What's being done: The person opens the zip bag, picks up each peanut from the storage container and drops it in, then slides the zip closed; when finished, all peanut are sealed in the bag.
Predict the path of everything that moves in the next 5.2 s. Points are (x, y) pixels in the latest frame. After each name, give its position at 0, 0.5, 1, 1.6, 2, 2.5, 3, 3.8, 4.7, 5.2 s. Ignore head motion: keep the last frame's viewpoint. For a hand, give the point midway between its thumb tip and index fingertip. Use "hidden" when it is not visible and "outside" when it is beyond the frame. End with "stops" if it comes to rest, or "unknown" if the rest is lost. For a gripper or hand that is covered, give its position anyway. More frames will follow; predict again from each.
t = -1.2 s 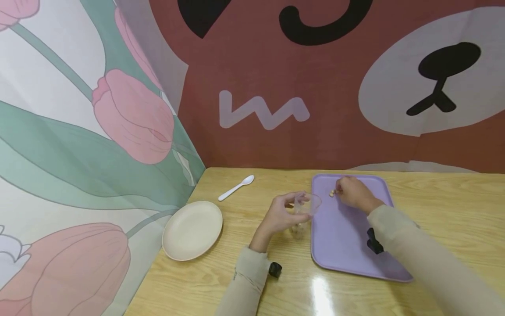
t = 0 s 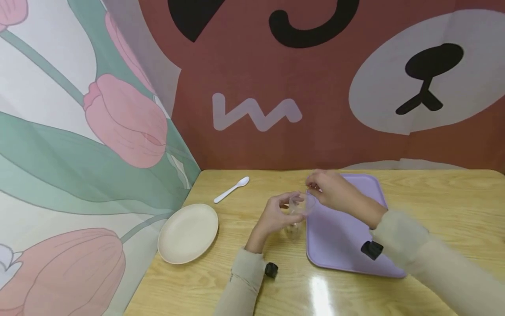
clear zip bag: (296, 217) (295, 219) (295, 219) (297, 218) (297, 217) (298, 218) (296, 218) (296, 219) (312, 204) (328, 206)
peanut: hidden hidden hidden hidden hidden (327, 179) (309, 188) hidden hidden hidden
left hand: (306, 204) (306, 205) (307, 205) (306, 204) (305, 204) (307, 205) (308, 206) (307, 206) (305, 192) (309, 192)
right hand: (310, 191) (299, 202) (303, 190) (328, 191) (328, 190) (326, 182) (309, 193) (297, 204) (328, 195) (353, 193)

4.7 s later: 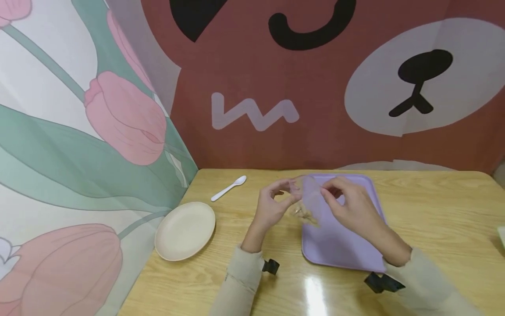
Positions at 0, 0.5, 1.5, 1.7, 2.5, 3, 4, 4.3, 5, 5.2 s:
clear zip bag: (308, 201) (323, 203) (317, 213) (323, 211) (321, 207) (322, 207) (322, 204) (323, 204) (310, 204) (317, 207)
left hand: (301, 190) (305, 189) (315, 195) (313, 193) (310, 191) stops
right hand: (323, 193) (347, 191) (327, 195) (320, 197) (321, 195) (327, 194) (341, 195) (346, 193) (323, 194) (308, 195)

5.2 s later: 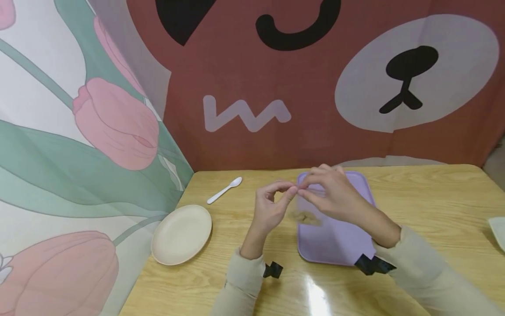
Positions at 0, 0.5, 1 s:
right hand: (300, 194) (325, 195) (331, 196)

